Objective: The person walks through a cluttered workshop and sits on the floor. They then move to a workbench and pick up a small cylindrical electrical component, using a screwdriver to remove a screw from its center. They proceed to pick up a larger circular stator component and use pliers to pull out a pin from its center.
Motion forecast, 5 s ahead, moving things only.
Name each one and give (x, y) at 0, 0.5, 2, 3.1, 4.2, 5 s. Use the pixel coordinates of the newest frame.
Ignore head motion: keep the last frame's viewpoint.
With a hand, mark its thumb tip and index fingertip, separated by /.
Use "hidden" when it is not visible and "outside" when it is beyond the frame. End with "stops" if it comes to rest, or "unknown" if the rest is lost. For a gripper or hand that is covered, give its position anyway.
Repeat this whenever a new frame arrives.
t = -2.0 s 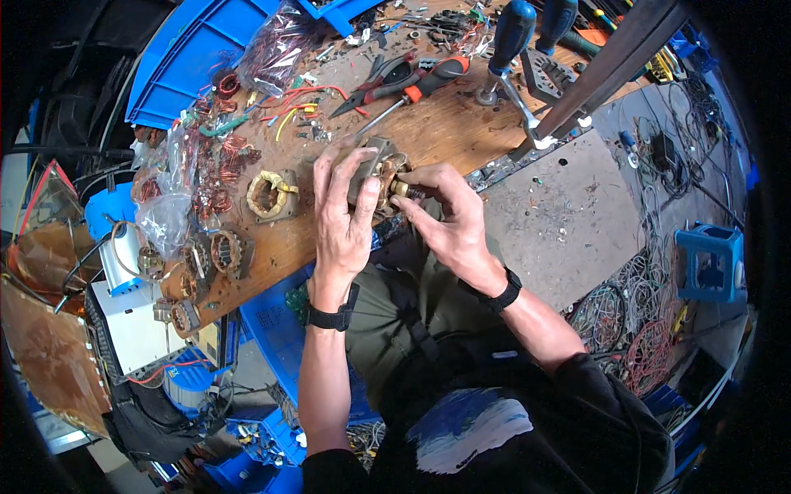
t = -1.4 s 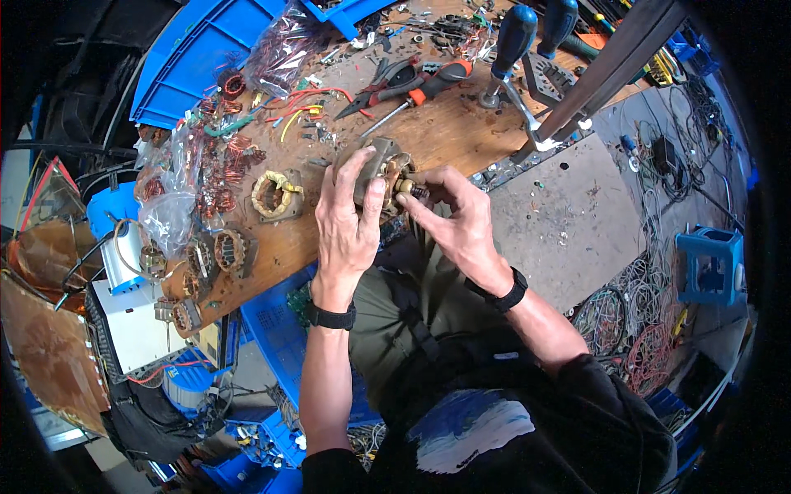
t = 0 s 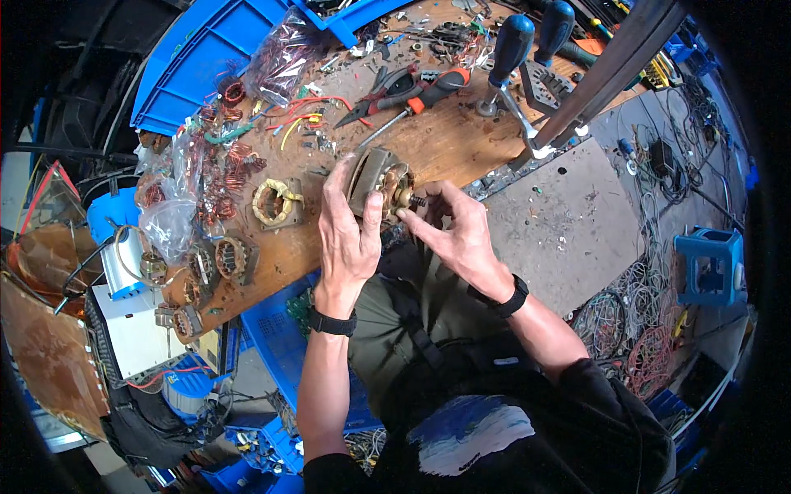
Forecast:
brass-capped electric motor with shaft: (379, 186) (382, 185) (369, 180) (389, 186) (418, 251) (364, 221)
left hand: (373, 192)/(350, 158) (375, 178)/(355, 148) (335, 167)/(343, 142) (397, 228)/(351, 162) (466, 297)/(369, 225) (408, 255)/(310, 203)
right hand: (408, 214)/(422, 201) (413, 211)/(425, 177) (388, 218)/(393, 146) (407, 227)/(405, 149) (464, 234)/(420, 212) (401, 180)/(378, 196)

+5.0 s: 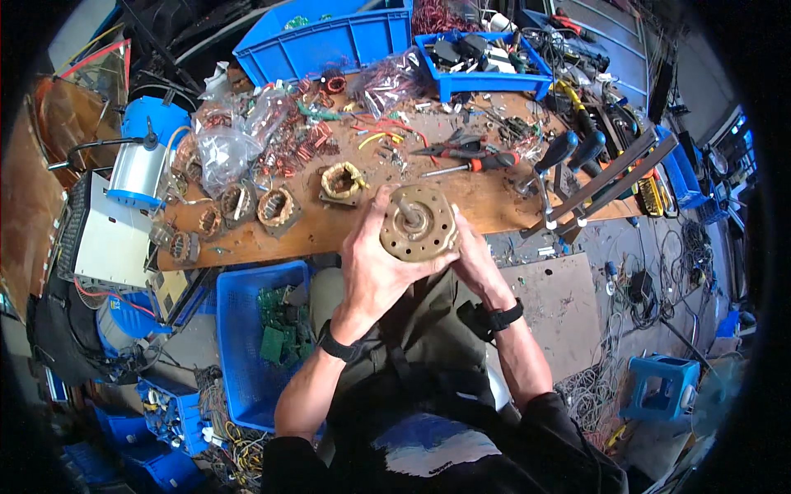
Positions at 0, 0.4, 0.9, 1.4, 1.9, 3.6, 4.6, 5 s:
brass-capped electric motor with shaft: (418, 224) (424, 188) (432, 206) (431, 208) (435, 187) (434, 187) (437, 212) (430, 215)
left hand: (449, 254)/(396, 188) (442, 209)/(400, 162) (447, 233)/(410, 173) (433, 241)/(422, 203) (433, 214)/(416, 170) (417, 169)/(414, 157) (407, 179)/(423, 180) (399, 186)/(414, 184)
right hand: (453, 208)/(425, 215) (452, 198)/(454, 171) (450, 216)/(447, 183) (441, 229)/(448, 179) (439, 220)/(457, 169) (451, 194)/(446, 179) (475, 195)/(430, 199) (431, 219)/(461, 200)

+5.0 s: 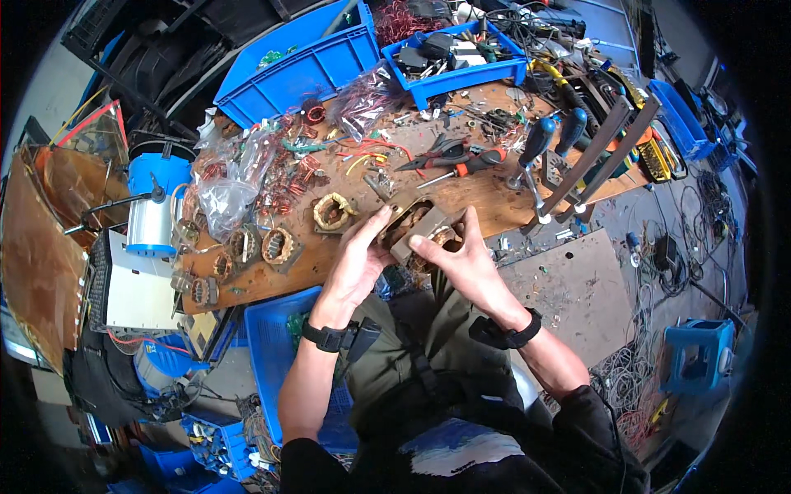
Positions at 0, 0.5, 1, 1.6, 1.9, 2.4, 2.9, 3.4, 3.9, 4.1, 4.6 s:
brass-capped electric motor with shaft: (417, 232) (397, 214) (412, 226) (412, 224) (407, 218) (406, 217) (418, 223) (427, 219) (423, 214) (423, 212) (427, 223)
needle-nose pliers with red and grey handles: (435, 158) (435, 158) (435, 158) (435, 158) (435, 158) (435, 158) (435, 158) (435, 158) (440, 157) (447, 154) (486, 172)
left hand: (380, 210)/(398, 203) (401, 231)/(377, 200) (425, 254)/(396, 211) (422, 253)/(398, 216) (419, 248)/(391, 211) (421, 247)/(396, 214) (438, 252)/(396, 193) (451, 244)/(410, 186) (447, 234)/(407, 184) (446, 232)/(408, 184) (452, 246)/(412, 190)
right hand: (413, 240)/(448, 210) (405, 258)/(424, 181) (420, 255)/(423, 188) (419, 255)/(426, 187) (417, 253)/(424, 184) (417, 253)/(424, 184) (424, 256)/(426, 186) (485, 229)/(469, 181) (461, 165)/(451, 133) (465, 166)/(453, 137) (481, 205)/(492, 188)

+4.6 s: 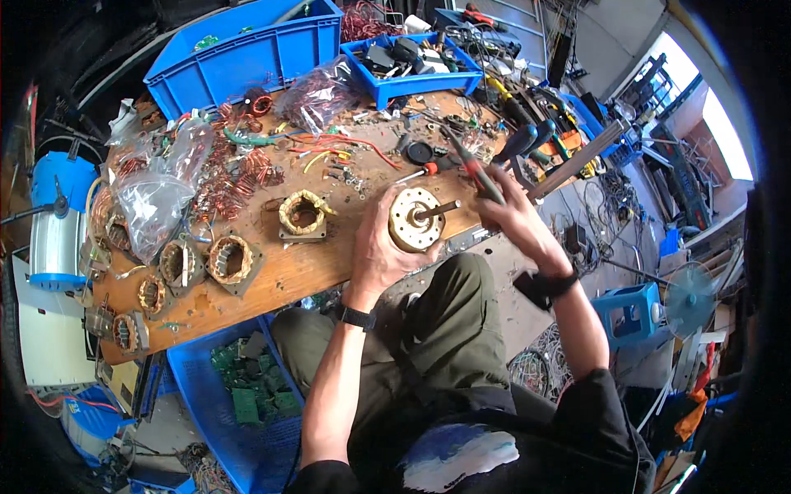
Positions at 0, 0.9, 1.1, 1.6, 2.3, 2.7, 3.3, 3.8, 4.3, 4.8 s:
needle-nose pliers with red and grey handles: (475, 169) (441, 278) (439, 274) (429, 277) (429, 276) (431, 266) (435, 277) (442, 271) (447, 276) (428, 277)
left hand: (440, 242)/(400, 185) (430, 245)/(401, 193) (433, 247)/(403, 194) (433, 249)/(404, 197) (432, 247)/(403, 197) (435, 248)/(403, 197) (426, 244)/(396, 195) (425, 244)/(408, 203) (421, 243)/(410, 208) (430, 247)/(420, 209)
right hand: (472, 199)/(473, 184) (458, 288)/(431, 299) (455, 284)/(429, 291) (448, 288)/(418, 300) (443, 288)/(412, 298) (446, 279)/(418, 289) (449, 291)/(423, 302) (461, 279)/(430, 285) (465, 287)/(435, 289) (444, 287)/(410, 284)

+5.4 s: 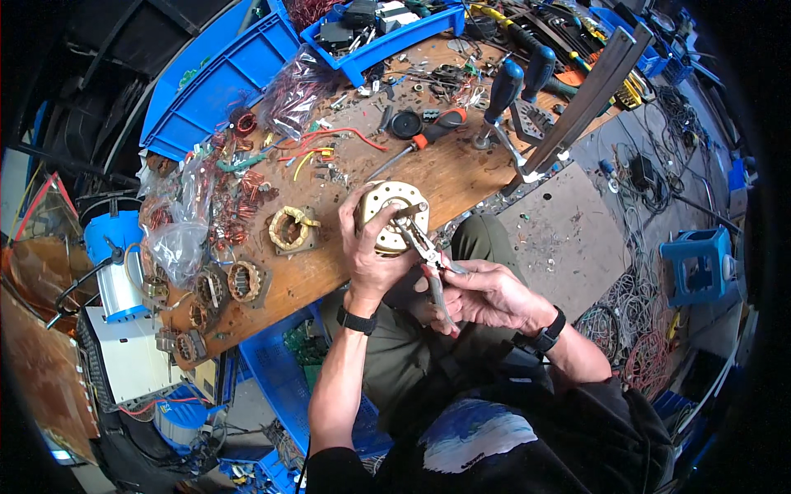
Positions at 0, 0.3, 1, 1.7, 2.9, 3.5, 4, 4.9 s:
needle-nose pliers with red and grey handles: (434, 263) (453, 258) (438, 268) (463, 256) (468, 257) (439, 268) (437, 267) (456, 235)
left hand: (428, 235)/(395, 203) (423, 234)/(394, 203) (422, 233)/(390, 203) (430, 240)/(369, 215) (434, 245)/(374, 214) (434, 234)/(374, 205) (434, 231)/(376, 203) (432, 225)/(373, 195)
right hand: (452, 267)/(425, 276) (466, 262)/(439, 270) (452, 274)/(429, 282) (467, 267)/(450, 265) (475, 264)/(456, 271) (451, 276)/(428, 286) (454, 273)/(423, 287) (465, 242)/(443, 245)

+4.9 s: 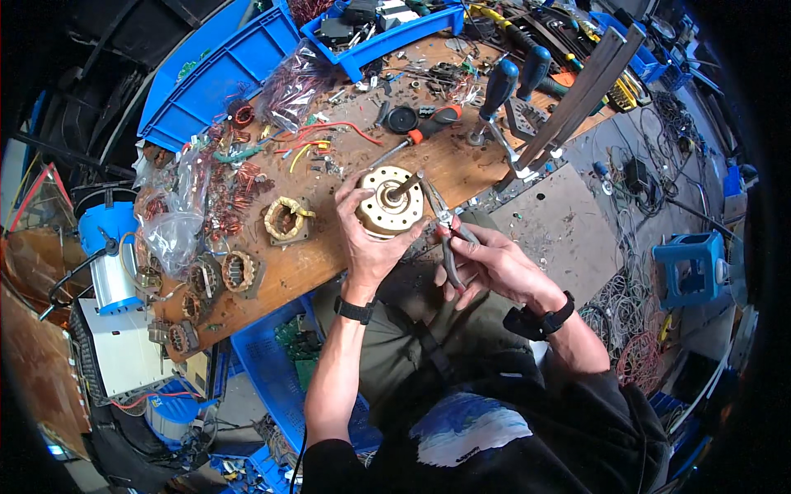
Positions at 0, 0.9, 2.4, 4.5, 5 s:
brass-capped electric motor with shaft: (391, 201) (387, 193) (387, 188) (384, 220) (380, 221)
needle-nose pliers with red and grey handles: (449, 228) (466, 243) (460, 202) (431, 193) (445, 205)
left hand: (425, 219)/(368, 188) (421, 213)/(365, 174) (412, 200)/(390, 163) (382, 224)/(394, 219) (388, 243)/(364, 198)
right hand: (457, 236)/(435, 239) (472, 255)/(456, 251) (487, 230)/(478, 199) (449, 188)/(443, 166) (472, 199)/(464, 180)

